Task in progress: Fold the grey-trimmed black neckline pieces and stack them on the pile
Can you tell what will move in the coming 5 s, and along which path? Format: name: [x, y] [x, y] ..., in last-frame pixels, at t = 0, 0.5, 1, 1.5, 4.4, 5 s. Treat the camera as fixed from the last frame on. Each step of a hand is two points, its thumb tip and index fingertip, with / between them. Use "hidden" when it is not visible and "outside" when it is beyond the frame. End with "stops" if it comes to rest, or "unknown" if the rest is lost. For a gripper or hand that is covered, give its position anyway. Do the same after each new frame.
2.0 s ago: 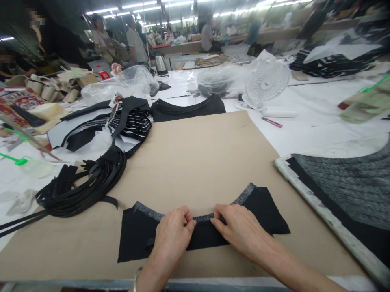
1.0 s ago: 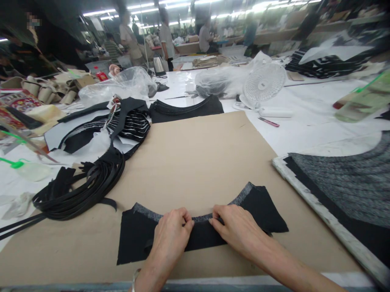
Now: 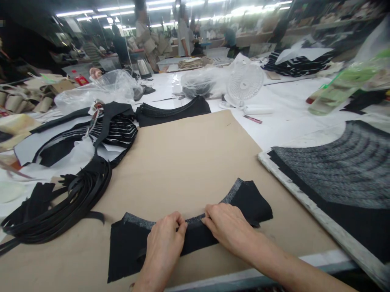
black neckline piece with grey trim: [195, 233] [198, 232] [201, 233] [201, 229] [200, 228] [186, 239]
left hand: [182, 223]/[183, 232] [182, 222]/[185, 220] [200, 241]/[210, 224] [201, 238]/[216, 221] unknown
right hand: [208, 216]/[211, 224] [210, 219]/[213, 211] [226, 215]/[230, 213] [237, 202]/[236, 204] [244, 187]/[241, 188] [204, 234]/[187, 232]

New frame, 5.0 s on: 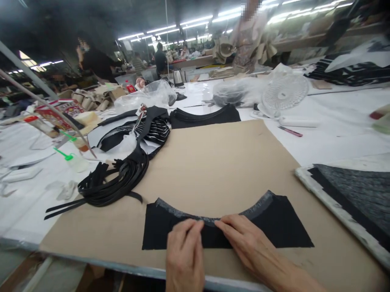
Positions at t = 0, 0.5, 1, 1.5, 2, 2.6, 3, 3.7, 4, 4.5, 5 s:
left hand: [196, 235]/[203, 222] [185, 217]/[187, 222] [179, 218]/[183, 217] [178, 217]/[179, 211] [162, 209]/[165, 206] [162, 210]/[164, 203] [160, 206]/[162, 206] [159, 204]/[159, 208] [157, 205]/[158, 209] [158, 205]/[159, 208] [159, 204]/[158, 204]
right hand: [231, 234]/[214, 228] [226, 235]/[209, 230] [225, 234]/[208, 229] [205, 236]/[188, 228] [202, 237]/[187, 224] stops

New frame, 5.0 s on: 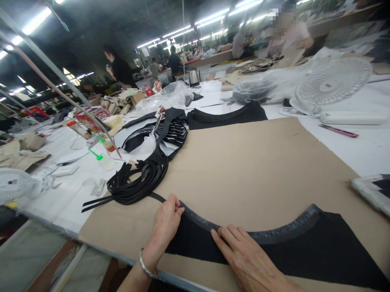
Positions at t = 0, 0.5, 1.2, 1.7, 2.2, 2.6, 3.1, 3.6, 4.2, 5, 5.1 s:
black neckline piece with grey trim: [252, 249] [252, 250] [243, 250] [237, 249] [236, 248] stops
left hand: [180, 208]/[180, 209] [175, 221]/[186, 214] [170, 225]/[181, 215] [171, 226]/[180, 214] [171, 225]/[181, 214] [177, 210]/[187, 202] [179, 209]/[184, 208] [176, 204]/[181, 210] [173, 200]/[177, 203] [165, 213]/[176, 211] [164, 213]/[175, 212]
right hand: [231, 251]/[212, 233] [231, 253]/[212, 234] [189, 217]/[184, 219] [186, 212]/[183, 216] [185, 215]/[182, 219] [189, 217]/[181, 207] [191, 213]/[186, 210] [190, 215]/[185, 214] [192, 221]/[184, 216] [191, 221]/[178, 206] [190, 222]/[177, 207]

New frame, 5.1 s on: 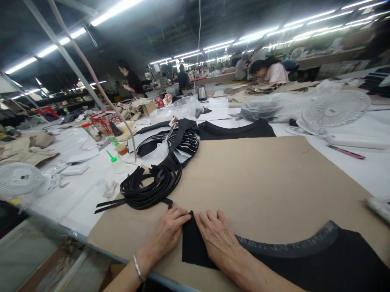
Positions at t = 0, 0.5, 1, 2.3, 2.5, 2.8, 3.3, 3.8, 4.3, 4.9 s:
left hand: [182, 220]/[193, 219] [182, 222]/[194, 219] [181, 223]/[193, 219] [180, 224]/[192, 222] [180, 224]/[192, 222] [180, 225]/[192, 222] [181, 225]/[192, 221] [183, 217]/[190, 212] [190, 218]/[198, 205] [205, 225]/[216, 231]
right hand: [208, 231]/[196, 215] [207, 231]/[194, 215] [203, 232]/[192, 216] [199, 229]/[189, 213] [199, 227]/[189, 212] [199, 227]/[191, 211] [195, 231]/[190, 212] [210, 228]/[203, 213] [212, 230]/[207, 222] [226, 235]/[223, 233]

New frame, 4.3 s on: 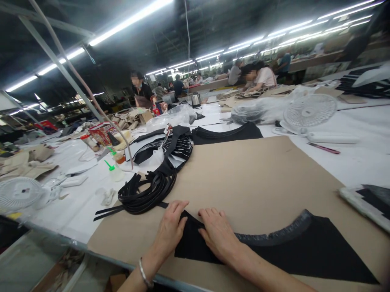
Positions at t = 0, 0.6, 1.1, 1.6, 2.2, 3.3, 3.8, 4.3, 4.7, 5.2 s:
black neckline piece with grey trim: [249, 251] [249, 252] [248, 252] [252, 252] [251, 252] [256, 254] [254, 257] [254, 257] [256, 259] [256, 260]
left hand: [183, 217]/[190, 205] [197, 223]/[207, 227] [199, 227]/[210, 230] [199, 238]/[214, 229] [203, 241]/[216, 231] [217, 248]/[232, 236] [218, 247]/[233, 239] [225, 249]/[243, 240] [234, 247]/[249, 242] [242, 265]/[260, 248]
right hand: [204, 227]/[199, 220] [215, 231]/[213, 229] [220, 234]/[213, 236] [227, 237]/[222, 241] [236, 240]/[233, 247] [251, 244]/[250, 253] [263, 247]/[264, 257] [270, 248]/[268, 257] [271, 247]/[271, 256] [274, 249]/[270, 250]

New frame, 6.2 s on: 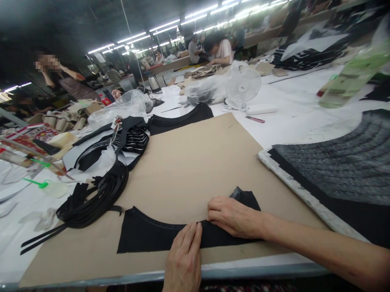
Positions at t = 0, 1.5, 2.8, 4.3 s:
black neckline piece with grey trim: [189, 238] [200, 237] [202, 240] [202, 230]
left hand: [194, 245]/[203, 227] [217, 227]/[227, 215] [230, 218]/[239, 201] [207, 244]/[197, 218]
right hand: [213, 221]/[214, 226] [240, 208]/[240, 209] [254, 193]/[251, 196] [221, 235]/[206, 216]

